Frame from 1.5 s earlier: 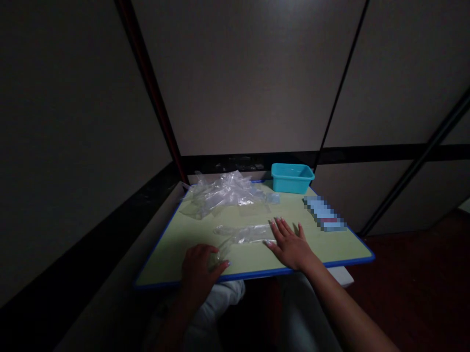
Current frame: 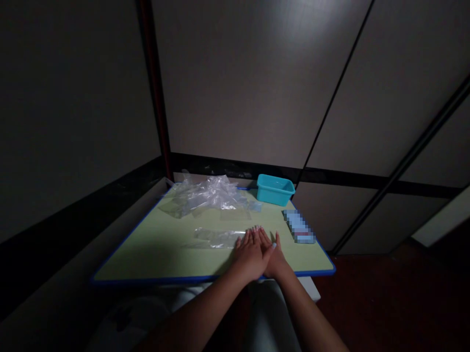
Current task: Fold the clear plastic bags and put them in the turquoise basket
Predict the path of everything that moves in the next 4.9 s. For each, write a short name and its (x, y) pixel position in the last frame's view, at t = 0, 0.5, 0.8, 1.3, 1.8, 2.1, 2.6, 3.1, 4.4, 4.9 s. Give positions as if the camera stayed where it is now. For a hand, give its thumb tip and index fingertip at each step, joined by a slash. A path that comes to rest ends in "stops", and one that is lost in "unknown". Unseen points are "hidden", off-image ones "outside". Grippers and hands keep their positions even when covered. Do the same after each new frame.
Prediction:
left hand: (272, 245)/(258, 230) (260, 249)/(247, 234) (250, 254)/(237, 236) (226, 258)/(222, 238) (191, 247)/(184, 230) (225, 242)/(230, 228) (218, 246)/(216, 229) (264, 250)/(259, 231) (229, 239)/(229, 225) (216, 239)/(212, 223)
right hand: (253, 257)/(252, 232) (252, 252)/(255, 230) (247, 254)/(255, 230) (243, 256)/(255, 230) (243, 256)/(256, 229) (235, 241)/(241, 224) (247, 241)/(249, 227) (254, 247)/(254, 229) (219, 243)/(221, 222) (247, 237)/(252, 222)

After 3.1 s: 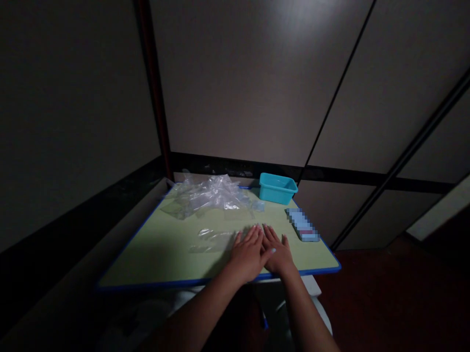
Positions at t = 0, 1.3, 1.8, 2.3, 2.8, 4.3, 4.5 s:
left hand: (271, 250)/(264, 231) (234, 239)/(233, 226) (220, 239)/(216, 223) (281, 245)/(271, 225) (254, 241)/(252, 227) (208, 233)/(210, 220) (203, 232)/(204, 220)
right hand: (259, 247)/(259, 229) (224, 244)/(225, 222) (252, 237)/(256, 221) (256, 237)/(257, 223) (254, 237)/(255, 222) stops

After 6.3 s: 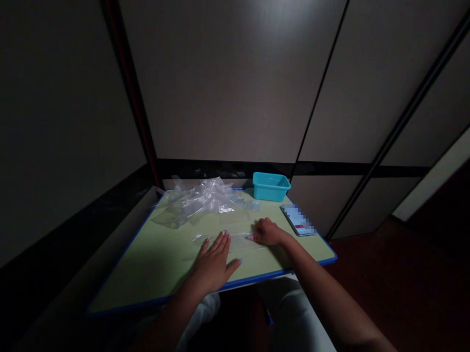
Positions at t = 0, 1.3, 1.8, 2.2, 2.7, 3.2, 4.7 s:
clear plastic bag: (230, 244) (228, 243) (228, 240) (223, 232) (214, 242) (226, 234) (209, 245)
left hand: (239, 260)/(231, 237) (238, 259)/(229, 235) (242, 260)/(231, 237) (243, 262)/(230, 238) (244, 262)/(231, 253) (243, 260)/(231, 237) (207, 231)/(201, 222)
right hand: (251, 240)/(258, 237) (258, 231)/(259, 223) (255, 222)/(257, 215) (235, 215)/(235, 206) (204, 223)/(201, 214) (241, 202)/(232, 213) (214, 283)/(213, 261)

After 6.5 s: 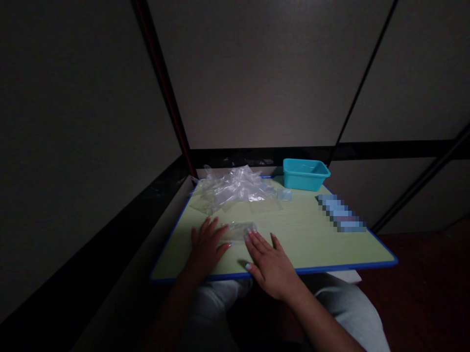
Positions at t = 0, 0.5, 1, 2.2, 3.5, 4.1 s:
clear plastic bag: (235, 233) (237, 232) (237, 234) (243, 236) (247, 235) (248, 236)
left hand: (225, 244)/(227, 228) (226, 243)/(232, 231) (226, 242)/(232, 232) (252, 248)/(262, 237) (255, 227)/(254, 225) (259, 222)/(257, 222)
right hand: (245, 267)/(245, 240) (247, 271)/(244, 242) (246, 274)/(242, 246) (247, 280)/(242, 253) stops

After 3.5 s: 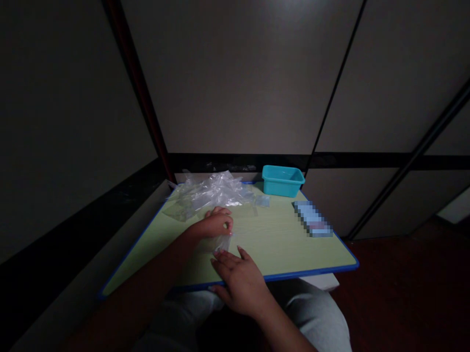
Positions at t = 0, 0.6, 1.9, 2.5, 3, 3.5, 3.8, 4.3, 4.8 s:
clear plastic bag: (219, 243) (220, 244) (213, 243) stops
left hand: (230, 235)/(229, 232) (234, 230)/(232, 229) (213, 257)/(218, 239) (209, 261)/(215, 237) (210, 251)/(214, 232) (219, 254)/(223, 236) (207, 250)/(210, 232) (230, 257)/(234, 237) (205, 246)/(210, 230)
right hand: (211, 293)/(210, 261) (211, 290)/(211, 261) (210, 293)/(208, 262) (207, 260)/(215, 235) (207, 262)/(219, 234) (208, 263)/(219, 235) (208, 262)/(220, 234) (214, 270)/(216, 237) (208, 270)/(221, 234)

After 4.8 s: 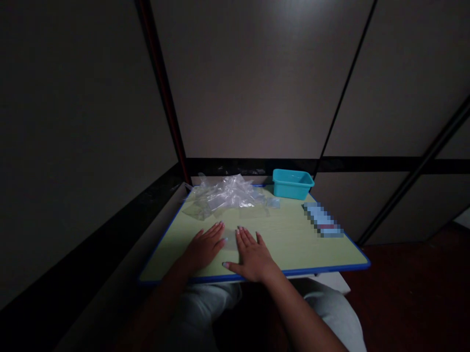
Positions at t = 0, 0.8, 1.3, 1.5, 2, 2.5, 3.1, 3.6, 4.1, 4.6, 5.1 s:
clear plastic bag: (229, 241) (236, 240) (236, 240) (235, 239) (238, 231) (253, 231) (261, 239) (258, 240) (265, 237) (258, 240) (259, 240)
left hand: (223, 242)/(226, 228) (226, 248)/(236, 237) (226, 248)/(236, 237) (225, 248)/(234, 232) (233, 237)/(239, 228) (239, 231)/(240, 228) (260, 263)/(268, 246) (249, 258)/(259, 242) (267, 257)/(268, 246) (213, 192)/(229, 200) (235, 220)/(245, 201)
right hand: (228, 262)/(237, 232) (252, 263)/(248, 252) (247, 262)/(243, 246) (245, 257)/(242, 249) (245, 222)/(247, 233) (267, 212)/(265, 224) (273, 230)/(274, 234) (276, 233)/(272, 230) (280, 233)/(277, 232) (280, 234)/(275, 236) (280, 234)/(277, 236)

